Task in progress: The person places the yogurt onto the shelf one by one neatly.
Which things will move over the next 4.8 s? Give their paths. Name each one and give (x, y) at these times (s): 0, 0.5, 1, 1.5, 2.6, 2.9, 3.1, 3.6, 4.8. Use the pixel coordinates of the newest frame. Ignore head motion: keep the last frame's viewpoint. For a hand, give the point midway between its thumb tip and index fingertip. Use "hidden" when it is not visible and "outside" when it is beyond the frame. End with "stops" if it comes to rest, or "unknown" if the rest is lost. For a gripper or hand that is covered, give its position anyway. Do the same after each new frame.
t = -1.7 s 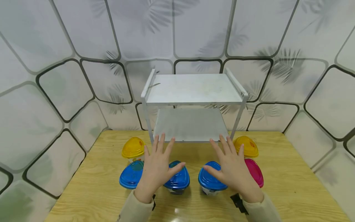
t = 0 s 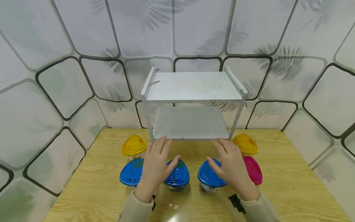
left hand: (175, 148) (175, 150) (173, 151) (169, 145) (153, 123) (144, 116) (143, 113) (145, 111) (147, 111)
right hand: (210, 149) (211, 151) (211, 152) (212, 152) (218, 153) (221, 154) (221, 154) (221, 154) (236, 151)

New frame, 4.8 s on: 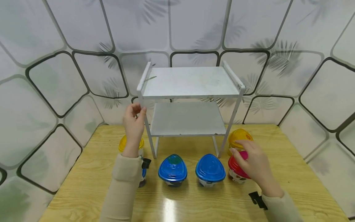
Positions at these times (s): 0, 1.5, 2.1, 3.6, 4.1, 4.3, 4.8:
right hand: (234, 146) (255, 156) (256, 162) (246, 171) (244, 169) stops

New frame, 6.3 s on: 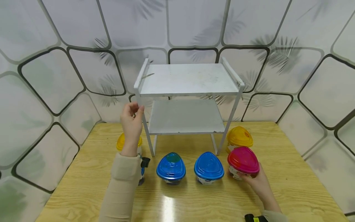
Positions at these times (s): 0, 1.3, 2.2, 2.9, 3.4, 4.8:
yogurt cup with pink lid: (242, 163) (244, 160) (247, 156) (245, 151) (240, 147) (220, 141)
right hand: (243, 164) (244, 160) (246, 157) (244, 152) (238, 149) (220, 144)

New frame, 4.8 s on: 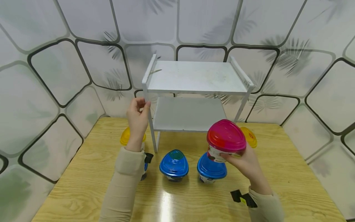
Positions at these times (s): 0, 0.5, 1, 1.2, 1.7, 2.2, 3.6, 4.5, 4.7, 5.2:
yogurt cup with pink lid: (225, 141) (222, 138) (220, 133) (220, 131) (218, 128) (216, 123) (196, 109) (194, 84) (192, 81) (185, 71)
right hand: (225, 144) (221, 140) (219, 136) (218, 135) (217, 132) (215, 126) (197, 111) (195, 89) (193, 85) (186, 74)

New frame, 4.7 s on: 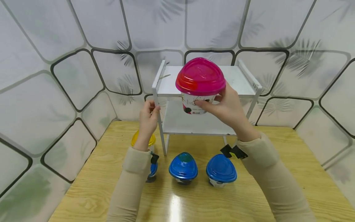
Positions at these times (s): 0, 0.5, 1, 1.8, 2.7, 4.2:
yogurt cup with pink lid: (200, 84) (193, 75) (187, 70) (183, 69) (170, 66) (168, 66)
right hand: (201, 89) (194, 79) (188, 73) (186, 72) (175, 70) (184, 74)

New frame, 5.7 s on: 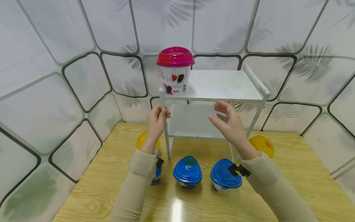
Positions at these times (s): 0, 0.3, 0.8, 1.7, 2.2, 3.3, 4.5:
right hand: (213, 110) (216, 113) (224, 116) (241, 126) (247, 131) (257, 142) (273, 149)

